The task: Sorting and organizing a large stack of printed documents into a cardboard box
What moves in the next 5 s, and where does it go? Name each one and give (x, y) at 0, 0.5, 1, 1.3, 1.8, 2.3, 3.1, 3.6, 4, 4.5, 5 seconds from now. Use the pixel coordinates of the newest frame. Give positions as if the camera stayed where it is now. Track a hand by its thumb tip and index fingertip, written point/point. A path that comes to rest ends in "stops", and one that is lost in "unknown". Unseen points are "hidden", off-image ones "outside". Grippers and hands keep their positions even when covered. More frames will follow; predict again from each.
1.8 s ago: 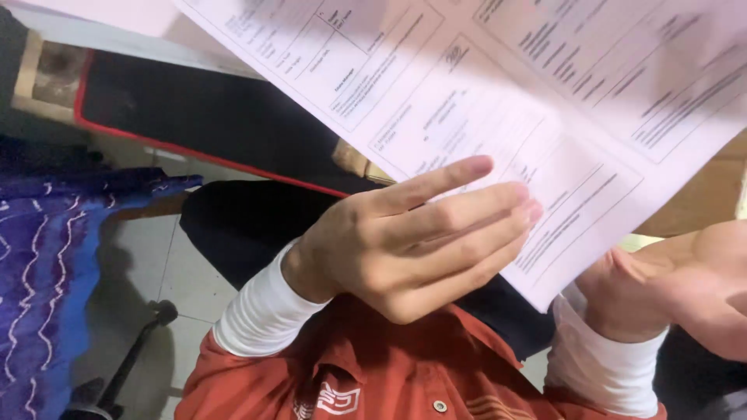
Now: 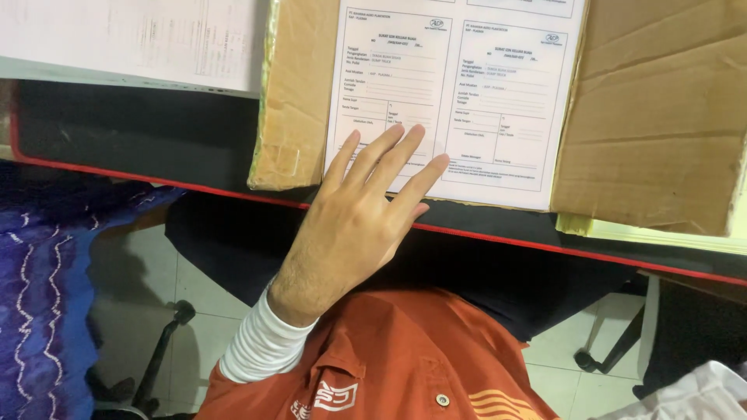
green sheet with four slips: hidden hidden (581, 149) (463, 98) (442, 82) (447, 85) (447, 85) (447, 85) (447, 85) hidden hidden
yellow form with flower logo: hidden hidden hidden hidden outside outside outside (643, 133) (542, 128) (401, 120) (437, 74)
left hand: (421, 200)/(442, 158) (417, 199)/(437, 159) (453, 317)/(463, 338) (341, 221)/(359, 207) (417, 231)/(430, 174) (391, 182)/(421, 163) (395, 189)/(421, 166) (408, 199)/(423, 161) (440, 207)/(432, 208) (351, 260)/(378, 231) (419, 233)/(423, 166)

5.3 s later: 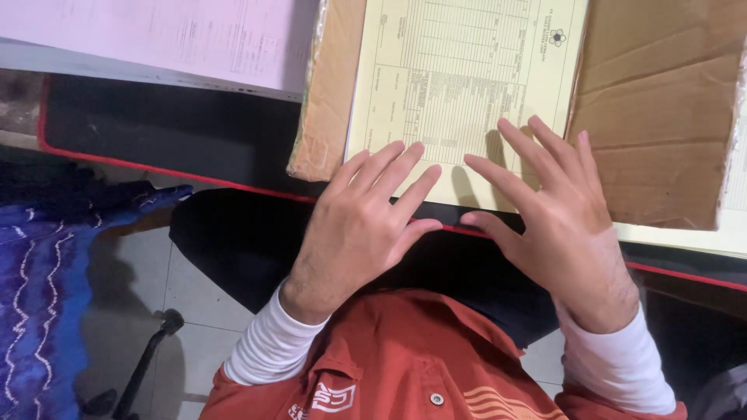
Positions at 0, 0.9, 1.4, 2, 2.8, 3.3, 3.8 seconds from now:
pink form with lined sections: (158, 35) (125, 31) (426, 107) (600, 158) (459, 94) (460, 94) (458, 105)
left hand: (437, 221)/(436, 169) (186, 80)/(216, 75) (480, 313)/(476, 323) (479, 272)/(496, 263) (428, 211)/(434, 210) (434, 215)/(444, 206) (257, 84)/(246, 20)
right hand: (466, 208)/(473, 157) (485, 209)/(483, 167) (659, 172)/(598, 175) (613, 311)/(631, 279) (468, 196)/(472, 200) (474, 200)/(477, 186) (455, 205)/(470, 182)

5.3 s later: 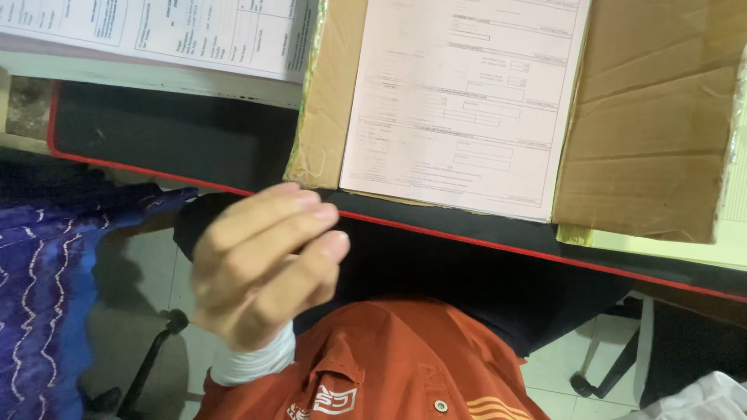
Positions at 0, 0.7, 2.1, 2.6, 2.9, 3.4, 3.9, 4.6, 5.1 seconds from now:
green docket form: hidden (672, 153) (465, 96) (465, 96) (465, 96) hidden hidden hidden hidden
yellow form with flower logo: (732, 222) (732, 222) (732, 222) (644, 185) (587, 162) (483, 119) (462, 90) (453, 82) (453, 82)
pink sheet with four slips: (158, 31) (158, 31) (158, 31) (158, 31) (158, 31) (158, 31) (158, 31) (177, 43) (93, 90)
left hand: (327, 244)/(331, 235) (504, 237)/(517, 243) (421, 185)/(442, 181) (420, 182)/(442, 180) (413, 181)/(444, 177) (405, 247)/(425, 229) (399, 199)/(416, 183) (246, 84)/(250, 65) (102, 181)/(47, 148)

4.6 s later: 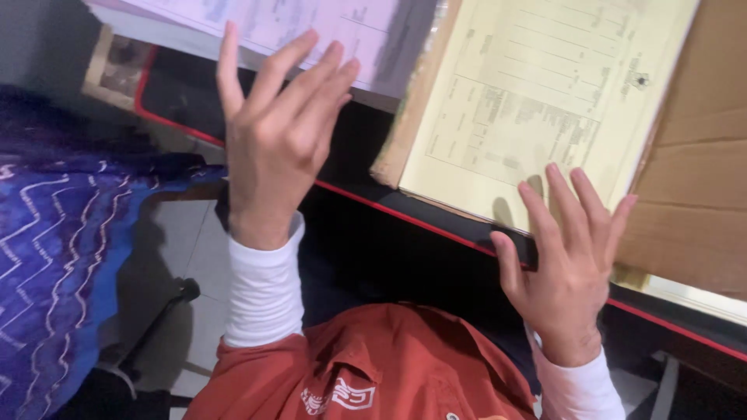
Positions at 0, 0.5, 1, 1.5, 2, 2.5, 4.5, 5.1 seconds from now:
pink sheet with four slips: (292, 29) (216, 68) (458, 117) (642, 170) (577, 110) (564, 111) (566, 122) (566, 122)
left hand: (346, 77)/(356, 60) (233, 148)/(206, 110) (544, 287)/(558, 281) (553, 259)/(549, 251) (483, 229)/(491, 228) (472, 224)/(501, 202) (372, 159)/(381, 102) (495, 245)/(506, 245)
right hand: (495, 226)/(522, 188) (525, 226)/(582, 192) (567, 255)/(620, 247) (668, 284)/(655, 277) (512, 250)/(521, 254) (538, 240)/(542, 229) unknown

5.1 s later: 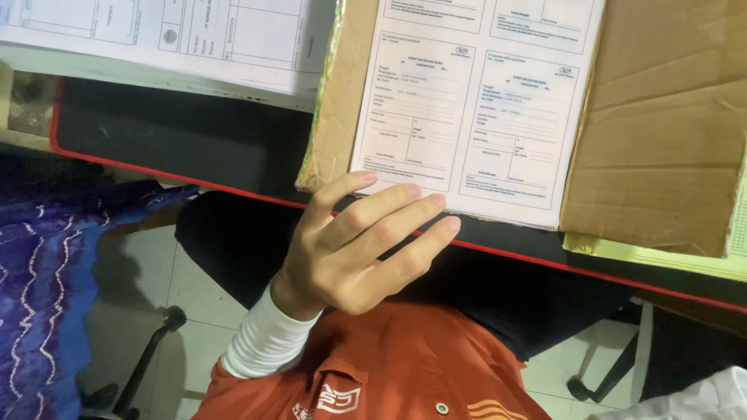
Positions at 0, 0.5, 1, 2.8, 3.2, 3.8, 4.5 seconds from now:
green checklist form: hidden (663, 147) (517, 124) (468, 107) (468, 107) hidden hidden
yellow form with dense grid: (735, 239) (735, 239) (735, 239) hidden (662, 137) (483, 125) (466, 101)
left hand: (439, 230)/(451, 227) (480, 249)/(514, 250) (379, 219)/(395, 207) (476, 239)/(474, 184) (459, 235)/(457, 236) (397, 226)/(410, 215) (406, 209)/(413, 189)

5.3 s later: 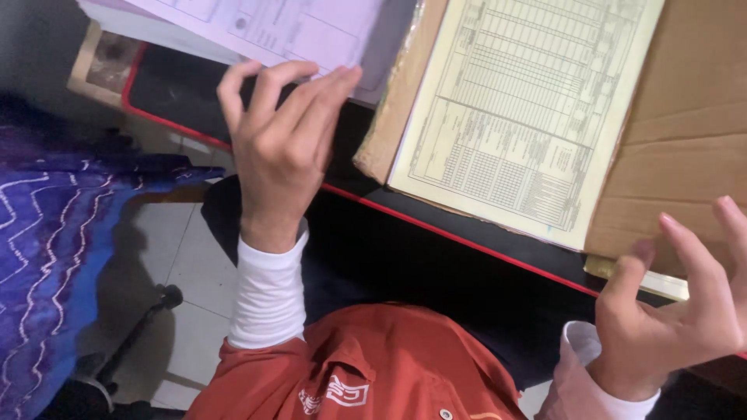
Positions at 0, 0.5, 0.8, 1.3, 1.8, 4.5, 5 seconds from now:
pink receipt form with round seal: (274, 29) (343, 51) (395, 98) (646, 151) (559, 122) (540, 126) (539, 118)
left hand: (342, 81)/(355, 69) (417, 136)/(379, 132) (501, 288)/(506, 279) (506, 240)/(518, 236) (508, 252)/(522, 241) (506, 236)/(503, 224) (504, 199)/(510, 207)
right hand: (656, 248)/(666, 218) (670, 235)/(667, 242) (595, 215)/(573, 206) (603, 266)/(623, 272) (530, 220)/(520, 227) unknown

